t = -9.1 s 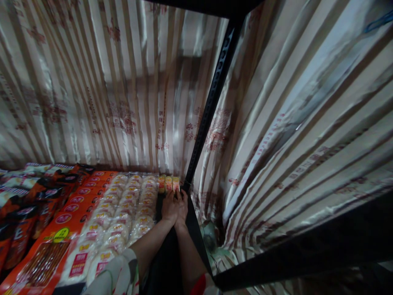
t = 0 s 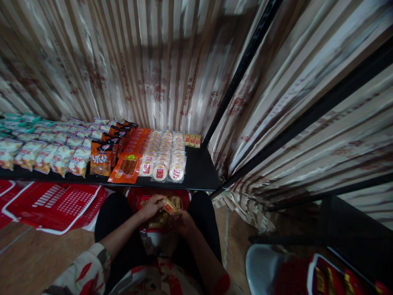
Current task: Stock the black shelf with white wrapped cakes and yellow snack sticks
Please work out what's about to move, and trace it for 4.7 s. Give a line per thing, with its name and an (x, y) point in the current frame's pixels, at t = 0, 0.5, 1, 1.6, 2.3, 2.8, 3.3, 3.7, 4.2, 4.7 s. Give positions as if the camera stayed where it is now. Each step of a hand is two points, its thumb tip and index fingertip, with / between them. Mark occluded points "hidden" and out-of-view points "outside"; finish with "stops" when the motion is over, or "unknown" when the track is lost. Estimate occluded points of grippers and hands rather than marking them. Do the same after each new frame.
small yellow snack packet: (170, 207) (171, 208) (176, 210) (182, 203) (191, 194) (197, 189) (202, 182) (203, 178) (203, 172) (202, 164)
left hand: (167, 201)/(168, 203) (167, 200)/(169, 199) (169, 206)/(171, 203) (175, 210)/(176, 206) (191, 202)/(188, 200) (194, 197)/(193, 196) (200, 188)/(199, 187) (197, 184)/(200, 183) (198, 177)/(201, 176) (201, 166)/(200, 166)

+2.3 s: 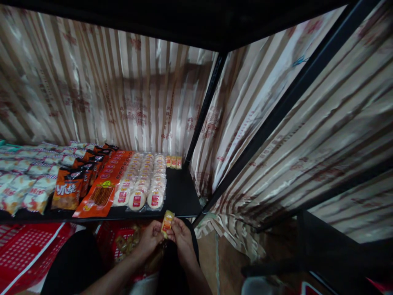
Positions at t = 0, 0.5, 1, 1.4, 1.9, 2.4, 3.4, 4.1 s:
small yellow snack packet: (167, 224) (175, 216) (180, 207) (182, 202) (182, 196) (182, 186) (187, 168) (187, 163)
left hand: (167, 234)/(164, 232) (171, 226)/(170, 225) (178, 215)/(177, 214) (176, 210)/(179, 208) (177, 201)/(180, 200) (180, 189)/(180, 188) (188, 173)/(188, 172) (189, 169)/(192, 168)
right hand: (171, 221)/(170, 220) (177, 220)/(178, 213) (182, 213)/(182, 209) (185, 208)/(185, 202) (184, 204)/(185, 195) (184, 196)/(185, 186) (187, 177)/(189, 171) (186, 172)/(186, 167)

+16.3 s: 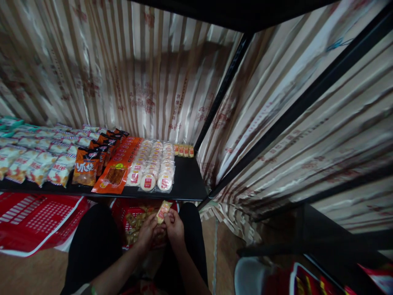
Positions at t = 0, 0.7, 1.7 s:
small yellow snack packet: (163, 211) (180, 198) (187, 176)
right hand: (166, 214)/(166, 211) (182, 202)/(182, 196) (188, 181)/(188, 175)

